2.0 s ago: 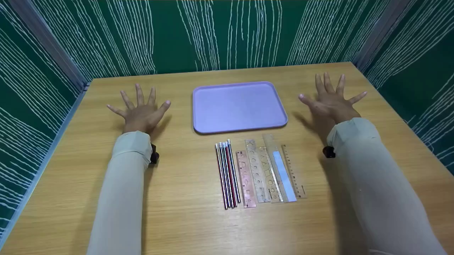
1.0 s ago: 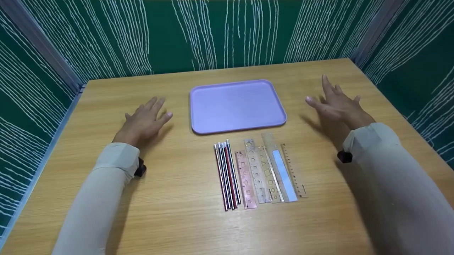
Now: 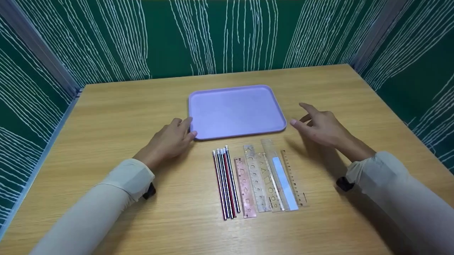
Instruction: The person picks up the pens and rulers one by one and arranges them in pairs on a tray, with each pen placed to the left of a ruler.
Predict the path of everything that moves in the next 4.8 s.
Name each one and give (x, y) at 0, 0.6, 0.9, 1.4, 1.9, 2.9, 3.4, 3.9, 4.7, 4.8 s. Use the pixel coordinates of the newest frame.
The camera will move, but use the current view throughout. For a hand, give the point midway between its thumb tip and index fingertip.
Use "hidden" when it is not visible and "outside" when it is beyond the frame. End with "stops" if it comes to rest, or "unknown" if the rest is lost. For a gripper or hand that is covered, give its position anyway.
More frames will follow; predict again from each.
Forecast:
dark blue striped pencil: (230, 182) (230, 182) (230, 182) (230, 182) (230, 182) (230, 182) (232, 181) (232, 180) (236, 168) (236, 165)
left hand: (203, 124) (212, 124) (213, 124) (214, 122) (215, 121) unknown
right hand: (304, 110) (284, 125) (270, 136) (250, 153) (241, 161) (238, 167) (237, 166) (239, 166) (239, 157) (239, 155)

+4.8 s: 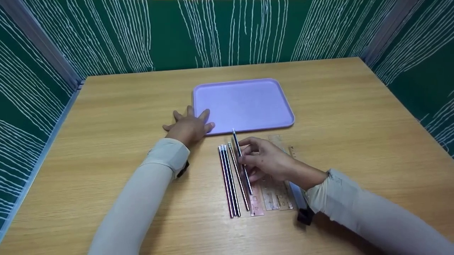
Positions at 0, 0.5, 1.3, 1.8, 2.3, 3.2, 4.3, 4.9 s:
dark blue striped pencil: (243, 161) (239, 146) (233, 121) (229, 109) (227, 103) (218, 105) (214, 109) (215, 110)
right hand: (246, 151) (244, 136) (239, 111) (235, 100) (234, 95) (226, 97) (222, 102) (224, 102)

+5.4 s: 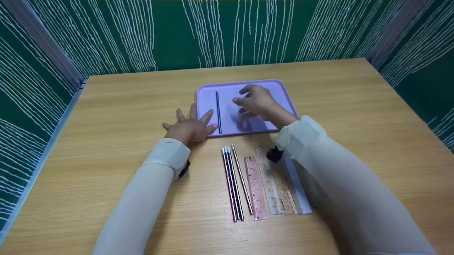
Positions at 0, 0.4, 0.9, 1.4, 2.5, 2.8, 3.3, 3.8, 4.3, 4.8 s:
right hand: (246, 96) (260, 102) (274, 117) (292, 127) (309, 146) (307, 153) (305, 166) (306, 164) (309, 164) (311, 151)

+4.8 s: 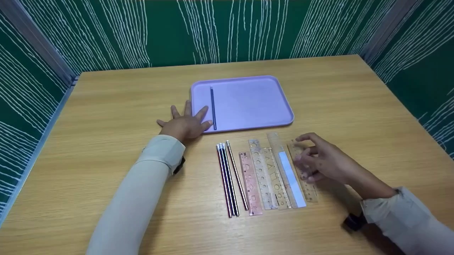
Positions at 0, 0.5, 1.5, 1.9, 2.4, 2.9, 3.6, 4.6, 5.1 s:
small clear ruler: (302, 171) (302, 170) (293, 152) (287, 142) (268, 127) (251, 115) (237, 104) (223, 105) (222, 108)
right hand: (305, 147) (307, 147) (298, 138) (293, 137) (277, 126) (260, 113) (245, 98) (234, 103) (234, 106)

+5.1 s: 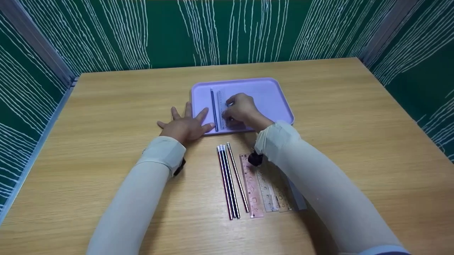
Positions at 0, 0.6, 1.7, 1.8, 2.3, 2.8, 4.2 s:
right hand: (234, 108) (233, 109) (237, 107) (238, 108) (242, 115) (241, 128) (237, 157)

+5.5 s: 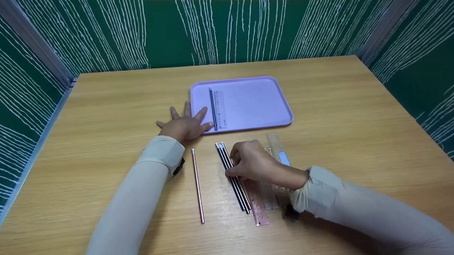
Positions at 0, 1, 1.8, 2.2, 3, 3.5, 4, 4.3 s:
gold and black striped pencil: (237, 176) (237, 176) (242, 174) (242, 174) (243, 167) (244, 165) (242, 157) (243, 152)
right hand: (237, 167) (238, 169) (239, 166) (239, 163) (242, 158) (246, 161) (247, 152) (248, 145)

